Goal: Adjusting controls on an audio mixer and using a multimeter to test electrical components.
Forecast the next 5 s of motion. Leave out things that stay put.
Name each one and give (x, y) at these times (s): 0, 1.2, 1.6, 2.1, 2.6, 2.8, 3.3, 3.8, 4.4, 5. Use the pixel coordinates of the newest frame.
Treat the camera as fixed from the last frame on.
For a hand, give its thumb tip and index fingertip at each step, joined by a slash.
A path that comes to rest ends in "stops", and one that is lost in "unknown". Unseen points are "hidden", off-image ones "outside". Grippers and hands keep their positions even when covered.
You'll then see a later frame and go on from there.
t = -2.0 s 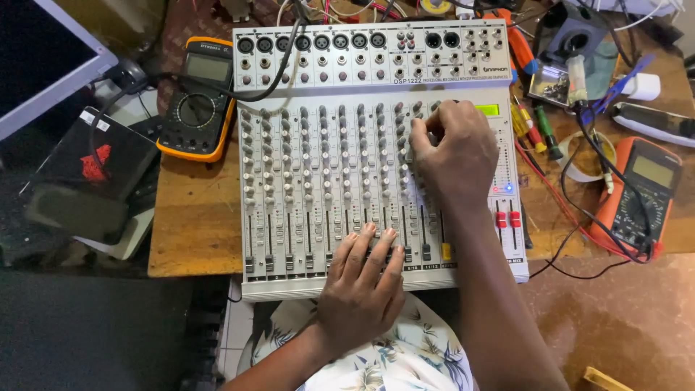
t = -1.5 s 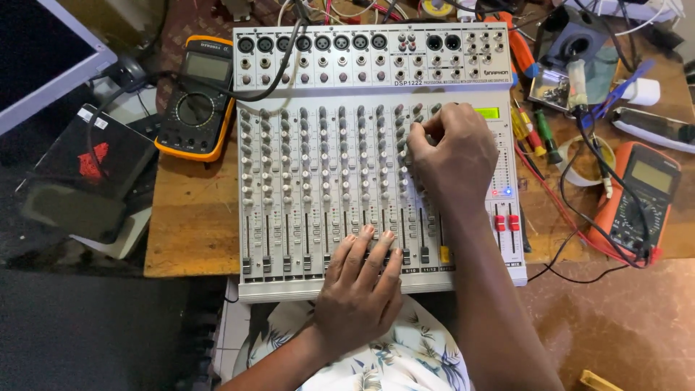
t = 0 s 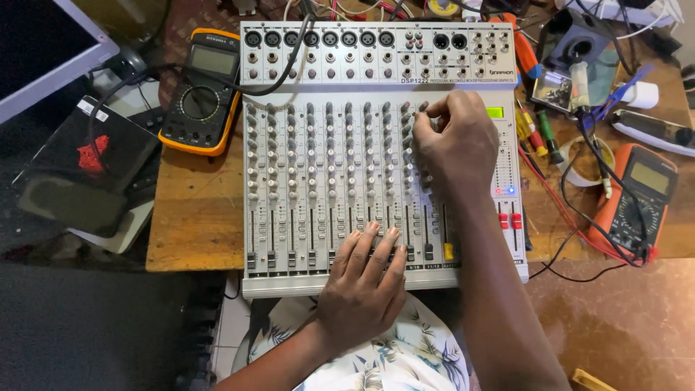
right hand: (424, 118)/(433, 121) (455, 148)/(444, 141) (423, 137)/(420, 134) (404, 110)/(418, 124) (418, 110)/(418, 115) (435, 119)/(428, 116) (461, 147)/(448, 139) (475, 189)/(469, 175) (481, 192)/(475, 180) (396, 265)/(382, 257)

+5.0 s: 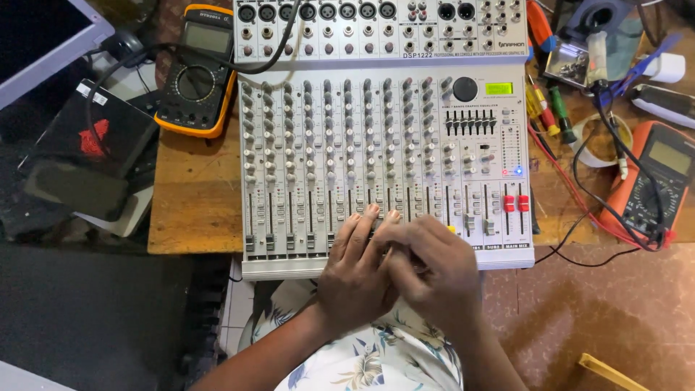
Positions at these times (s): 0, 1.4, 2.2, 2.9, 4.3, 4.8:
left hand: (410, 270)/(407, 230) (405, 263)/(406, 233) (405, 262)/(406, 234) (404, 266)/(402, 242) (400, 267)/(395, 254) (395, 265)/(395, 245)
right hand: (396, 249)/(381, 241) (456, 162)/(439, 140) (454, 169)/(422, 142) (377, 164)/(381, 144) (376, 173)/(336, 139) (352, 166)/(315, 144)

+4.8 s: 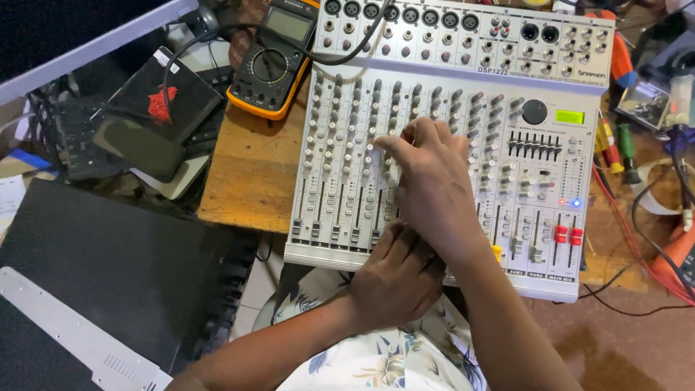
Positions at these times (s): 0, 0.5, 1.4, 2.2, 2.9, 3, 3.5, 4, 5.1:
left hand: (441, 273)/(442, 254) (441, 280)/(443, 256) (442, 278)/(441, 267) (442, 282)/(440, 257) (450, 282)/(454, 252) (450, 282)/(454, 252) (385, 232)/(395, 214) (360, 204)/(366, 191) (330, 166)/(339, 159)
right hand: (409, 169)/(378, 141) (408, 161)/(362, 143) (423, 177)/(380, 141) (382, 157)/(339, 131) (552, 217)/(536, 191) (583, 216)/(571, 189) (586, 212)/(581, 185) (580, 207)/(578, 187) (613, 214)/(615, 200)

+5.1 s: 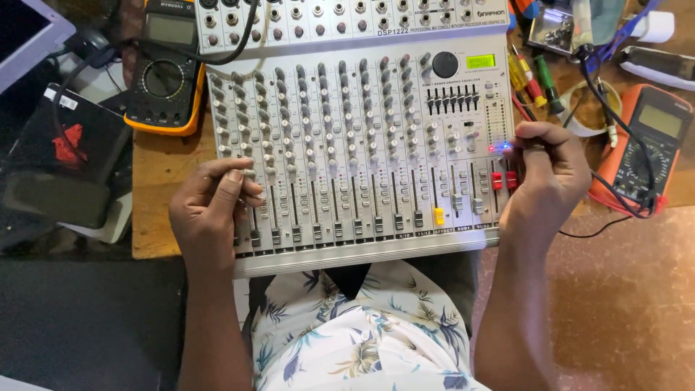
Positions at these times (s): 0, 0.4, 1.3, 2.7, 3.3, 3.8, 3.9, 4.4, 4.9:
left hand: (238, 173)/(247, 163) (242, 173)/(250, 162) (242, 175)/(251, 164) (225, 173)/(232, 160) (266, 194)/(238, 158) (266, 192)/(239, 157) (266, 191)/(239, 158) (268, 193)/(238, 157) (256, 215)/(236, 173)
right hand: (527, 146)/(523, 131) (531, 154)/(529, 138) (534, 145)/(530, 134) (532, 146)/(527, 136) (507, 153)/(502, 132) (507, 162)/(498, 135) (509, 163)/(498, 135) (506, 157)/(520, 116) (502, 151)/(514, 114)

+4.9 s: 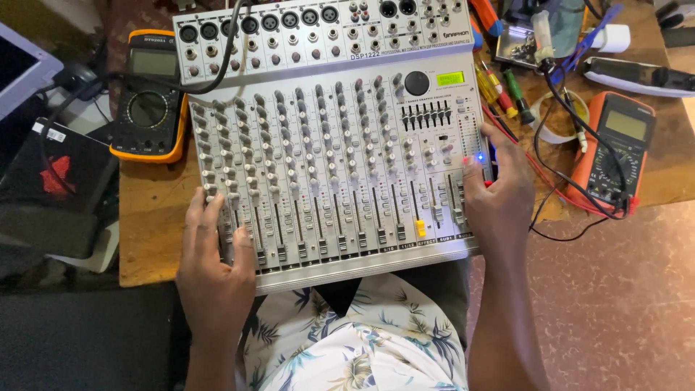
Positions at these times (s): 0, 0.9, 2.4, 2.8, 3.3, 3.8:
left hand: (239, 236)/(218, 196) (222, 238)/(230, 224) (223, 246)/(229, 225) stops
right hand: (474, 162)/(483, 126) (472, 161)/(478, 135) (480, 138)/(455, 110) (478, 142)/(447, 107) stops

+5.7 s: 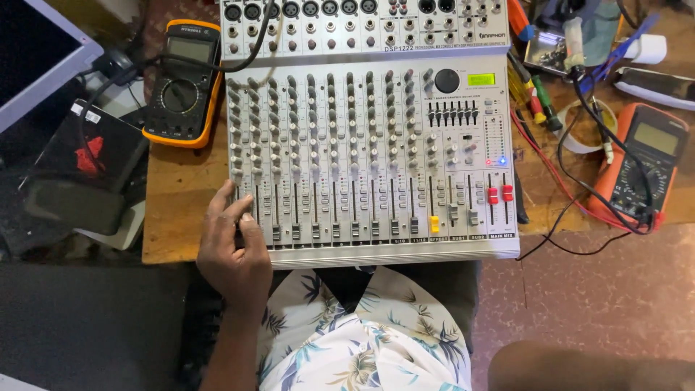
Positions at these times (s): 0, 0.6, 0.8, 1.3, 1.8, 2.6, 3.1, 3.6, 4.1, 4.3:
left hand: (243, 216)/(254, 199) (264, 211)/(262, 190) (310, 206)/(310, 176) (322, 204)/(315, 175) stops
right hand: (674, 389)/outside (480, 144)/(467, 126) (482, 151)/(465, 130) (421, 70)/(423, 66) (424, 73)/(422, 67) (419, 65)/(428, 77) (423, 71)/(421, 75) (420, 89)/(431, 81) (418, 72)/(429, 69) (424, 71)/(428, 71)

